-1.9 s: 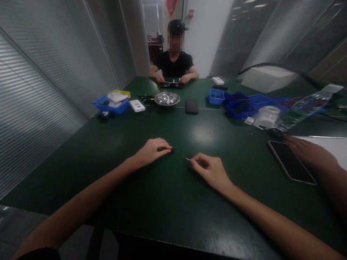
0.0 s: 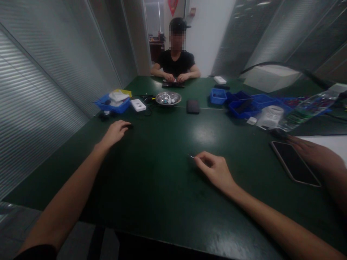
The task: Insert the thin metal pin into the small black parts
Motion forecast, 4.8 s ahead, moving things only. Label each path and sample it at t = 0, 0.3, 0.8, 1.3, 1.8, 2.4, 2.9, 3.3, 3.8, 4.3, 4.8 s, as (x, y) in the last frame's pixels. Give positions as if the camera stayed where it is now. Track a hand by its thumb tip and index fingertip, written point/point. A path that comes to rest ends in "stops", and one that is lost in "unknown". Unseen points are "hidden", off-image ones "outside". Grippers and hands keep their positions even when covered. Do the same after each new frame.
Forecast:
thin metal pin: (192, 157) (192, 157) (192, 158) (192, 157) (192, 158) (192, 158) (192, 158) (192, 160) (189, 162) (187, 164) (185, 162)
small black part: (129, 126) (123, 127) (123, 127) (123, 127) (123, 127) (123, 127) (121, 127) (121, 127) (181, 161) stops
left hand: (128, 128)/(132, 125) (119, 129)/(126, 125) (116, 123)/(116, 122) (120, 125)/(119, 122) (121, 124)/(121, 122) (124, 127)/(122, 124) (122, 126)/(122, 123) (124, 127)/(125, 126) (180, 164)/(184, 162) (181, 165)/(185, 163) (182, 167)/(186, 164)
right hand: (197, 159)/(195, 163) (196, 159)/(195, 163) (197, 159)/(195, 163) (197, 159)/(195, 163) (196, 160)/(195, 164) (196, 160)/(195, 164) (196, 160)/(195, 165) (196, 161)/(195, 166) (194, 164)/(193, 167) (192, 166)/(191, 169) (188, 164)/(188, 167)

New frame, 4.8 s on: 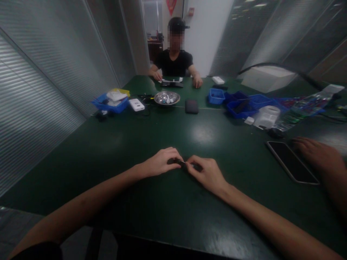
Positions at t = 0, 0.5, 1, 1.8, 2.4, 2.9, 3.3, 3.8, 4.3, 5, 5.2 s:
thin metal pin: (184, 162) (183, 164) (181, 166) (189, 156) (192, 158) (191, 159) (192, 159) (190, 160) (189, 164) (185, 166) (187, 164)
small black part: (178, 162) (178, 161) (180, 163) (178, 155) (127, 123) (118, 125) (119, 126) (123, 127) (180, 163) stops
left hand: (182, 167)/(185, 165) (182, 168)/(187, 163) (183, 168)/(192, 164) (179, 160)/(184, 153) (127, 126)/(129, 123) (119, 124)/(119, 122) (121, 125)/(118, 123) (126, 126)/(124, 124) (184, 169)/(186, 165) stops
right hand: (187, 165)/(187, 167) (187, 167)/(186, 170) (186, 169)/(184, 171) (193, 159)/(192, 163) (197, 160)/(194, 164) (197, 160)/(194, 164) (197, 161)/(194, 165) (195, 161)/(193, 165) (193, 167)/(192, 170) stops

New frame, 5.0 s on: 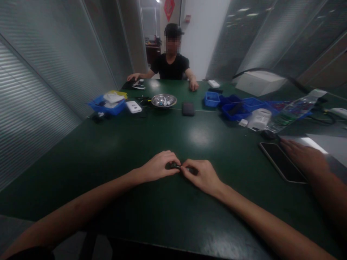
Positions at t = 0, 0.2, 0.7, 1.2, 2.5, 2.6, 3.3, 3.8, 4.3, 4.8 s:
thin metal pin: (179, 167) (181, 165) (183, 162) stops
small black part: (173, 165) (175, 166) (165, 153) (123, 126) (122, 125) (122, 125) (122, 125) (122, 126) (122, 125) (136, 128)
left hand: (179, 172)/(180, 168) (179, 172)/(182, 168) (161, 155)/(169, 153) (121, 128)/(125, 124) (112, 125)/(110, 124) unknown
right hand: (184, 168)/(183, 172) (185, 167)/(185, 171) (187, 164)/(186, 168) (187, 165)/(186, 169) (189, 165)/(187, 169) stops

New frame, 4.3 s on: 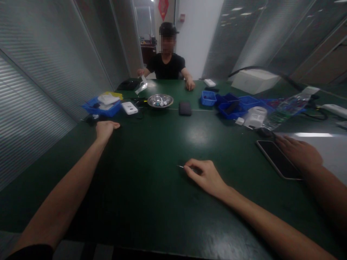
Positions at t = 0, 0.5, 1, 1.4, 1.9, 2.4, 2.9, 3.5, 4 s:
small black part: (117, 128) (131, 131) (171, 164) (171, 165) (170, 164) (169, 167) (169, 165) (123, 128) (119, 130)
left hand: (118, 126)/(118, 124) (132, 134)/(135, 132) (171, 169)/(176, 163) (173, 170)/(177, 168) (172, 169)/(176, 165) (170, 171)/(174, 168) (168, 172)/(174, 167) (125, 131)/(125, 129) (112, 132)/(110, 131)
right hand: (186, 168)/(185, 172) (186, 167)/(185, 171) (185, 168)/(185, 170) (184, 169)/(184, 172) (181, 168)/(181, 172) (179, 170)/(179, 173) (180, 166)/(180, 169) (187, 166)/(186, 169) (187, 167)/(186, 169)

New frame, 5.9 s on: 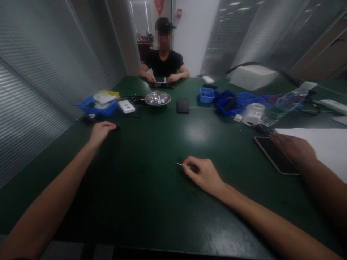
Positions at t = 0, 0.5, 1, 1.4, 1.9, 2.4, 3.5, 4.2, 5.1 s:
thin metal pin: (180, 164) (180, 165) (179, 169) (174, 166) (182, 156) (183, 159) stops
small black part: (116, 128) (163, 156) (171, 167) (171, 165) (170, 166) (133, 132) (120, 128) stops
left hand: (117, 128)/(115, 126) (163, 158)/(164, 156) (172, 172)/(176, 165) (172, 172)/(177, 161) (171, 173)/(174, 168) (134, 136)/(136, 132) (112, 128)/(112, 125) (114, 125)/(113, 121) (121, 127)/(119, 125)
right hand: (184, 166)/(183, 169) (184, 167)/(183, 170) (183, 170)/(183, 173) (179, 168)/(178, 171) (186, 159)/(186, 163) (188, 161)/(187, 164) stops

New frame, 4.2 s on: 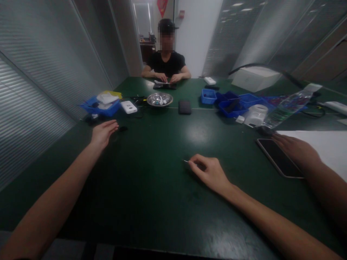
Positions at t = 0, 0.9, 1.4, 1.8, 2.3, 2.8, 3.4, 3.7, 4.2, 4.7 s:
thin metal pin: (186, 161) (185, 161) (185, 161) (185, 162) (175, 171) (173, 176) (177, 165) (175, 174) (167, 177) (168, 177)
small black part: (123, 129) (122, 128) (122, 129) (123, 128) (164, 168) (163, 174) (165, 175) (164, 174) (164, 175) (163, 176)
left hand: (117, 125)/(116, 121) (124, 128)/(122, 125) (124, 128)/(122, 126) (124, 128)/(122, 127) (166, 173)/(167, 169) (166, 180)/(168, 176) (167, 182)/(171, 170) (166, 180)/(168, 175) (168, 183)/(169, 178) (166, 183)/(169, 178)
right hand: (191, 163)/(189, 166) (190, 163)/(189, 166) (189, 163)/(188, 166) (189, 164)/(189, 167) (179, 174)/(180, 174) (178, 180)/(178, 181) (181, 169)/(181, 171) (179, 176)/(179, 178) (173, 180)/(173, 181) (173, 180)/(173, 182)

